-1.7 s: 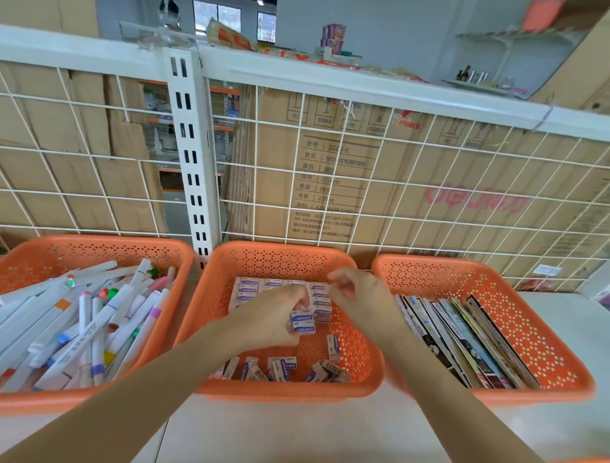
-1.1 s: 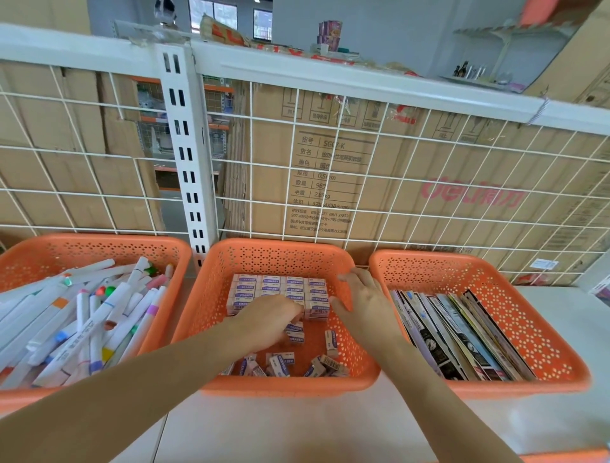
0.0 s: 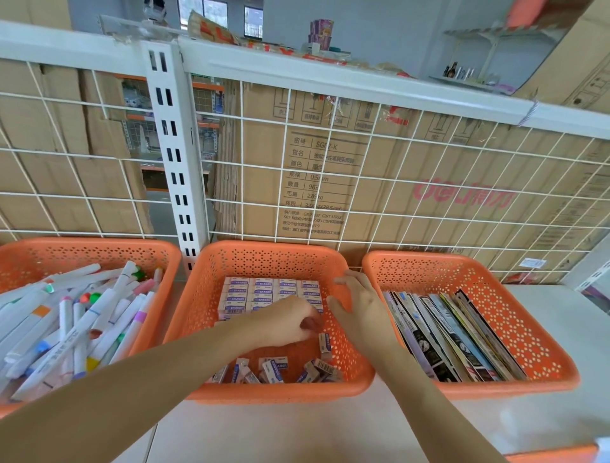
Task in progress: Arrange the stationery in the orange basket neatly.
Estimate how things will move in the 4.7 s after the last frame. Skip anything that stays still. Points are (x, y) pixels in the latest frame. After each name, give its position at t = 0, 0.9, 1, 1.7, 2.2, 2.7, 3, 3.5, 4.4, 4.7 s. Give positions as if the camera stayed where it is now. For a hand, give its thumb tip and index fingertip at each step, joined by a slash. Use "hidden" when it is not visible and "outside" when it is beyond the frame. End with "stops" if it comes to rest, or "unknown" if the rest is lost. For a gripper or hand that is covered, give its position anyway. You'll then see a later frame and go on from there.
white eraser with blue label: (325, 345) hidden hidden (324, 338) (290, 326) (283, 329) (282, 325) (295, 299) (318, 329) (317, 335)
white eraser with blue label: (324, 367) (324, 367) (324, 367) (324, 367) (324, 367) (315, 347) (309, 336) (300, 311) (318, 339) (316, 343)
left hand: (313, 331)/(324, 327) (325, 347)/(332, 329) (324, 346)/(335, 326) (326, 352)/(334, 341) (295, 312)/(300, 311) (287, 317)/(296, 314) (280, 320)/(294, 309) (291, 297)/(293, 293) (316, 336)/(331, 313) (314, 331)/(325, 320)
right hand: (330, 294)/(333, 275) (330, 292)/(333, 276) (331, 292)/(332, 276) (331, 292)/(332, 277) (322, 327)/(313, 329) (320, 369)/(315, 349) (313, 330)/(301, 320) (303, 296)/(300, 294) (333, 279)/(334, 273) (332, 280)/(332, 275)

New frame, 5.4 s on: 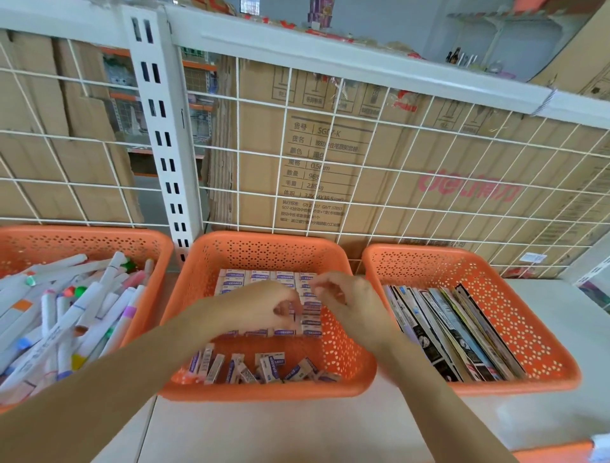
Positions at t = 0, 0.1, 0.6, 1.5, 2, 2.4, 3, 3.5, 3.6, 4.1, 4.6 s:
white eraser with blue label: hidden hidden hidden (274, 290) (264, 284) (242, 299) (228, 317) hidden hidden hidden hidden
white eraser with blue label: hidden hidden (270, 374) (271, 306) (259, 296) (241, 309) (224, 329) (222, 327) (227, 328) (222, 323) (227, 323)
left hand: (302, 324)/(305, 313) (285, 306)/(288, 302) (262, 326)/(264, 325) (267, 301)/(270, 296) (254, 281)/(259, 282) (210, 285)/(222, 275) (205, 291)/(219, 282) stops
right hand: (316, 286)/(307, 281) (297, 311)/(288, 311) (266, 375)/(262, 359) (275, 293)/(277, 288) (253, 312)/(259, 275) (237, 312)/(236, 285) (224, 320)/(220, 304) (233, 319)/(227, 310) (224, 327)/(225, 314) (227, 307)/(227, 307) (222, 313)/(222, 308)

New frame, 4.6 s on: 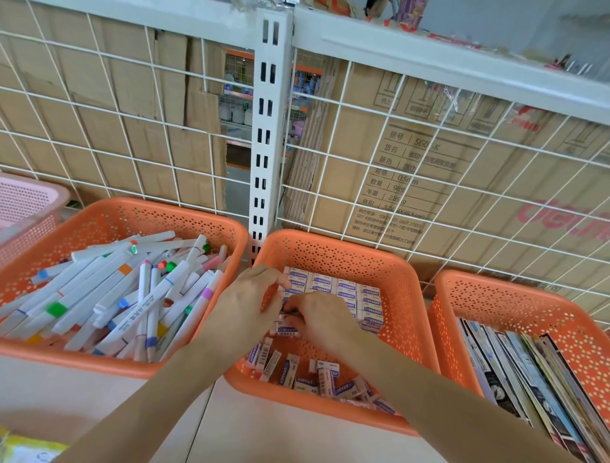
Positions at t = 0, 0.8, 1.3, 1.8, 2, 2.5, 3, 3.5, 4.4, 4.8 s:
white eraser with blue label: (271, 366) (271, 366) (275, 364) (338, 337) (342, 338) (335, 317) (327, 308) (318, 332) hidden hidden
white eraser with blue label: (290, 370) (290, 370) (290, 370) (293, 369) (298, 368) (321, 319) (331, 297) (320, 324) hidden hidden
white eraser with blue label: (263, 354) (263, 354) (263, 354) (263, 354) (263, 354) (263, 354) (263, 354) (263, 354) (267, 349) (296, 350)
left hand: (277, 290)/(290, 283) (276, 289)/(291, 282) (279, 288)/(291, 276) (293, 364)/(293, 343) (294, 365)/(294, 349) (325, 320)/(326, 304) (324, 301)/(326, 302) (293, 291)/(306, 280) stops
right hand: (284, 310)/(283, 304) (280, 316)/(285, 311) (283, 355)/(280, 346) (338, 330)/(334, 324) (342, 331)/(338, 326) (338, 315)/(334, 311) (320, 319)/(325, 289) (315, 336)/(321, 314) (283, 340)/(260, 329) (300, 348)/(300, 337)

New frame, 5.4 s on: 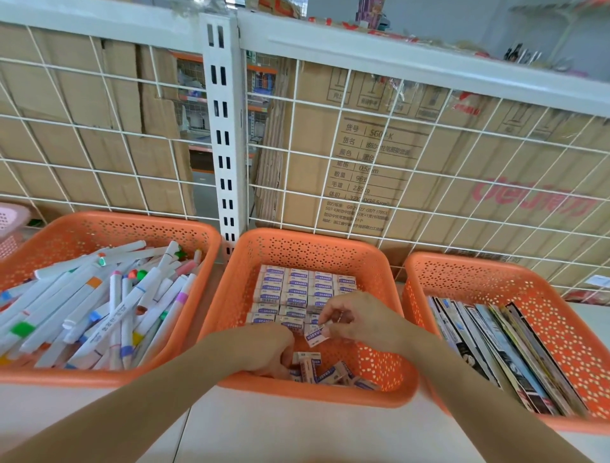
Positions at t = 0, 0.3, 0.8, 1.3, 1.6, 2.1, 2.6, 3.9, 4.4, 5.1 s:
white eraser with blue label: (316, 334) (316, 331) (307, 312) (306, 285) (314, 284) (326, 300) (329, 321) hidden hidden hidden
white eraser with blue label: (294, 374) (293, 365) (310, 328) (310, 303) (309, 302) (325, 311) (328, 329) hidden hidden hidden
white eraser with blue label: (308, 370) (308, 370) (308, 370) (308, 370) (308, 370) (308, 370) (308, 370) (301, 366) (292, 327) (303, 318)
white eraser with blue label: (307, 358) (307, 358) (307, 358) (307, 358) (307, 358) (307, 358) (307, 358) (307, 358) (305, 360) (316, 325)
left hand: (286, 368)/(282, 358) (287, 364)/(294, 350) (306, 323)/(311, 320) (311, 294)/(312, 299) (316, 290)/(316, 291) (331, 310)/(339, 281) (331, 327)/(341, 301) (304, 369)/(313, 352) (291, 332)/(304, 322) (310, 316)/(313, 305)
right hand: (320, 329)/(317, 326) (318, 322)/(315, 321) (308, 310)/(305, 303) (316, 286)/(309, 278) (312, 293)/(310, 288) (342, 285)/(344, 273) (364, 284)/(364, 271) (359, 294)/(356, 287) (312, 358)/(309, 345) (313, 318)/(310, 304)

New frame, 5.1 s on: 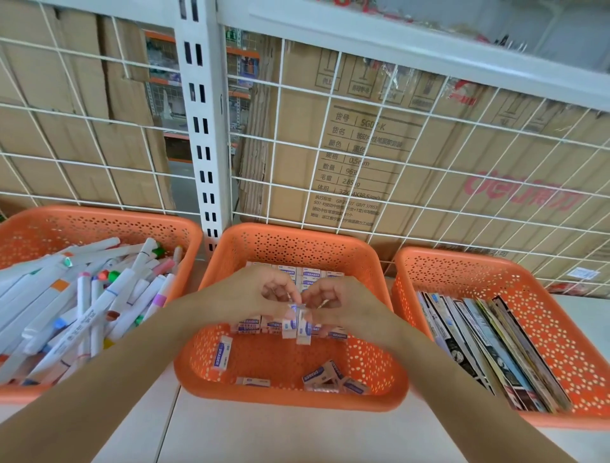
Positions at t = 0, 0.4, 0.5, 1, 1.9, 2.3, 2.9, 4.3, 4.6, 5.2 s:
white eraser with blue label: (291, 322) (305, 299) (309, 295) (342, 290) (348, 278) (349, 323) hidden hidden hidden hidden
white eraser with blue label: (304, 327) (316, 304) (321, 300) (348, 294) (353, 289) (346, 333) (345, 333) hidden hidden hidden
white eraser with blue label: (315, 376) (315, 376) (315, 376) (315, 376) (315, 376) (315, 376) (315, 376) (278, 323) (277, 334) (282, 302)
white eraser with blue label: (324, 388) (324, 388) (324, 388) (324, 388) (324, 388) (324, 388) (324, 388) (324, 388) (317, 385) (313, 311)
left hand: (298, 317)/(301, 305) (316, 279)/(307, 279) (317, 278)/(313, 278) (344, 284)/(354, 274) (352, 296)/(357, 271) (348, 329)/(365, 306) (350, 333)/(367, 318) (283, 320)/(289, 315) (284, 330)/(290, 324) (281, 301)/(291, 288)
right hand: (301, 318)/(298, 304) (314, 286)/(312, 281) (320, 282)/(318, 278) (346, 277)/(346, 272) (356, 268)/(358, 264) (377, 268)/(372, 264) (377, 273)/(371, 267) (312, 349)/(300, 345) (308, 382)/(315, 388) (312, 314)/(310, 308)

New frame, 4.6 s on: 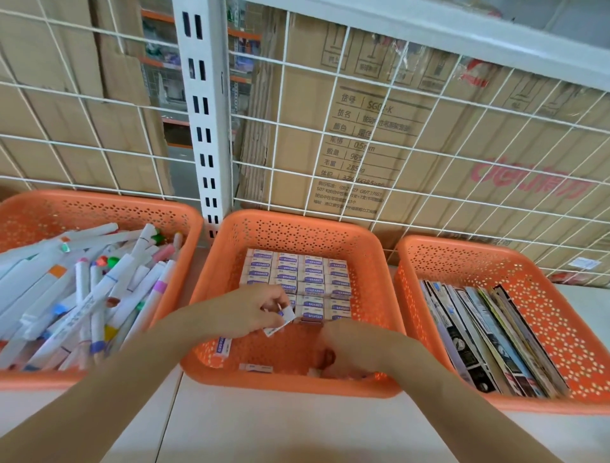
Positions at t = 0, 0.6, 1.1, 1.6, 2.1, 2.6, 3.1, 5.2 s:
white eraser with blue label: (280, 321) (285, 289) (296, 271) (289, 268) (258, 295) (254, 297) (251, 302) hidden
white eraser with blue label: (319, 371) (317, 298) (302, 296) (287, 281) (254, 307) (249, 309) hidden hidden
white eraser with blue label: (222, 346) (222, 346) (222, 346) (222, 346) (222, 346) (222, 346) (222, 346) (299, 321)
white eraser with blue label: (255, 368) (255, 368) (255, 368) hidden hidden hidden hidden (284, 347)
left hand: (286, 317)/(293, 311) (283, 288)/(293, 275) (306, 281)/(304, 272) (282, 267)/(281, 268) (226, 290)/(239, 268) (228, 291)/(240, 268) (230, 295)/(242, 271) (277, 349)/(282, 333)
right hand: (310, 369)/(317, 374) (315, 301)/(313, 296) (301, 276)/(300, 273) (279, 290)/(280, 256) (253, 307)/(256, 285) (246, 310)/(253, 281) (237, 308)/(252, 280) (298, 314)/(293, 303)

